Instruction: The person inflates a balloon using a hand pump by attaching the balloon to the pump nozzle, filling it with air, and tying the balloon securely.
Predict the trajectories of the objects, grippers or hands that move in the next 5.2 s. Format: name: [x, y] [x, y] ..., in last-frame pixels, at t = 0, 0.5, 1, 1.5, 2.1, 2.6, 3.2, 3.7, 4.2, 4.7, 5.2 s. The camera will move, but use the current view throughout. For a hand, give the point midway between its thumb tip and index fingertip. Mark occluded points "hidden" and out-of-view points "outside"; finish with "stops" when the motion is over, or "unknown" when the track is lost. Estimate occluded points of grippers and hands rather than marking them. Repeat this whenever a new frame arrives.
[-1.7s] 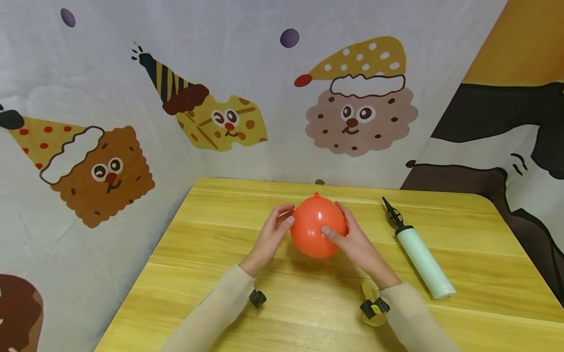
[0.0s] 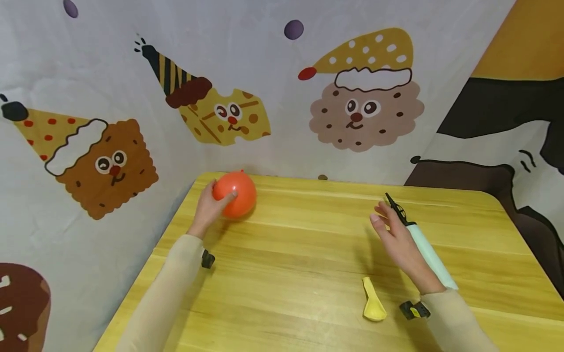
red-orange inflated balloon: [234, 195] [265, 180] stops
yellow balloon: [373, 302] [373, 302] [373, 302] [373, 302] [376, 307] [370, 298] [337, 245] [308, 223] [299, 217] [296, 214] [296, 212]
mint-green hand pump: [425, 248] [425, 248] [425, 248] [425, 248] [425, 248] [425, 248] [425, 248] [423, 250] [420, 248] [414, 245] [381, 257]
left hand: [225, 185] [233, 189] [298, 220] [366, 276] [377, 296] [362, 291] [336, 247] [309, 221] [304, 218] [301, 213] [301, 210]
right hand: [380, 209] [387, 213] [393, 224] [416, 228] [417, 229] [416, 228] [418, 229] [422, 237] [425, 248] [419, 250] [382, 257]

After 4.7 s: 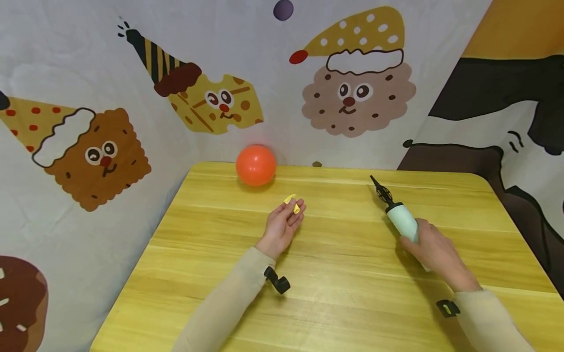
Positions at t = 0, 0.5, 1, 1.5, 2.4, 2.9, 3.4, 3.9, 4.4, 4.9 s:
yellow balloon: [291, 200] [290, 199] [286, 196] [289, 198] [293, 196] [289, 197] [287, 193] [286, 190] [292, 187] [284, 190]
mint-green hand pump: [405, 225] [373, 237] [359, 246] [356, 246] [348, 242] [344, 240] [342, 240] [343, 242] [345, 241] [336, 242]
right hand: [411, 232] [375, 240] [362, 253] [358, 252] [349, 247] [344, 245] [340, 243] [344, 242] [347, 241] [340, 248]

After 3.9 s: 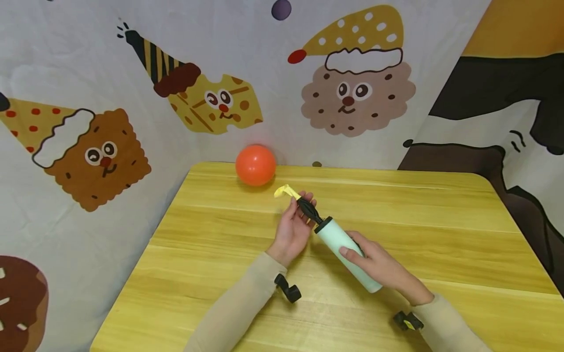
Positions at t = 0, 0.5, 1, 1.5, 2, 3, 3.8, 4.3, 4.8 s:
yellow balloon: [285, 190] [291, 187] [283, 190] [278, 191] [271, 196] [272, 193] [265, 179] stops
mint-green hand pump: [339, 242] [340, 242] [332, 242] [331, 239] [323, 237] [319, 235] [318, 244] [313, 236] [315, 236]
left hand: [301, 195] [301, 194] [296, 193] [294, 191] [286, 196] [286, 192] [281, 193] [283, 188] [278, 186]
right hand: [343, 243] [346, 242] [339, 248] [341, 248] [333, 247] [329, 250] [326, 256] [320, 248] [324, 249]

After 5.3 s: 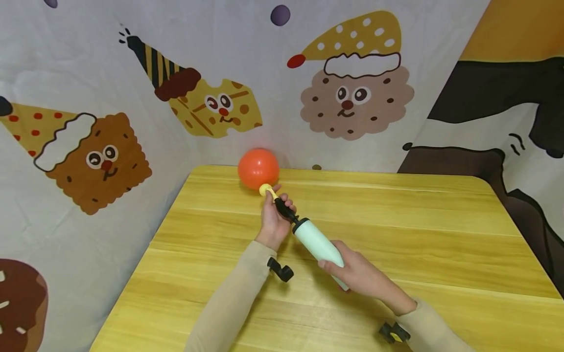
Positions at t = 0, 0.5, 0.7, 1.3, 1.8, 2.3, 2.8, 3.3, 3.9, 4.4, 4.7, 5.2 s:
yellow balloon: [266, 190] [269, 191] [268, 191] [269, 192] [272, 193] [263, 178] [244, 173] [264, 181] [237, 175] [260, 178] [251, 161] [265, 168]
mint-green hand pump: [315, 242] [317, 240] [317, 241] [318, 240] [315, 239] [313, 241] [326, 259] [311, 243] [318, 258] [308, 242] [313, 246] [315, 246]
left hand: [274, 187] [280, 190] [282, 193] [280, 193] [284, 197] [281, 192] [261, 186] [281, 197] [256, 189] [279, 195] [269, 179] [282, 189]
right hand: [323, 254] [325, 253] [325, 253] [326, 252] [323, 251] [322, 254] [337, 273] [318, 254] [328, 271] [314, 253] [321, 260] [322, 258]

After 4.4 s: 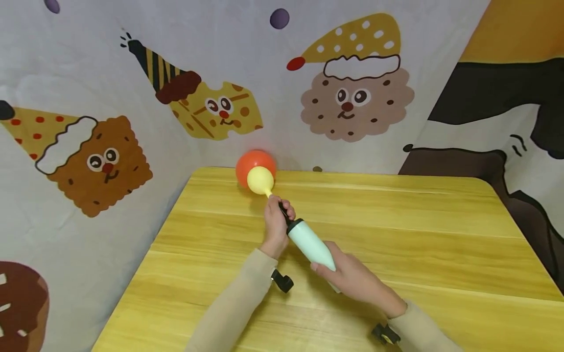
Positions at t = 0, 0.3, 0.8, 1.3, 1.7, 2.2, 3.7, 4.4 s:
yellow balloon: [260, 180] [252, 163] [265, 170] [248, 161] [233, 160] [250, 169] [227, 174] [247, 177]
mint-green hand pump: [308, 244] [313, 248] [315, 248] [308, 240] [312, 250] [304, 238] [314, 254] [305, 244]
left hand: [279, 197] [270, 181] [282, 191] [268, 179] [254, 177] [273, 189] [250, 191] [271, 198]
right hand: [315, 255] [322, 262] [322, 260] [317, 254] [321, 262] [313, 252] [323, 266] [313, 256]

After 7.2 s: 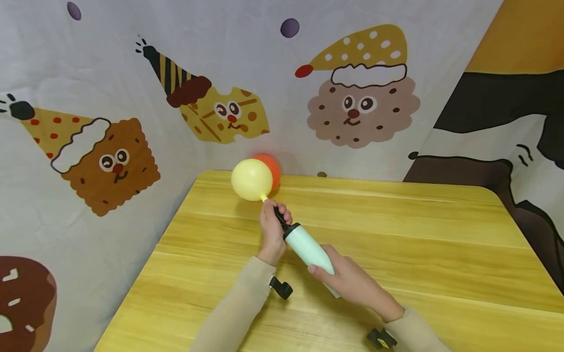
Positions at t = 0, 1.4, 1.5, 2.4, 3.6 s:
yellow balloon: [252, 180] [250, 185] [250, 185] [233, 179] [229, 175]
mint-green hand pump: [306, 247] [306, 250] [306, 251] [316, 259] [315, 258]
left hand: [275, 203] [275, 209] [275, 208] [260, 199] [253, 197]
right hand: [313, 260] [313, 261] [313, 261] [325, 270] [326, 268]

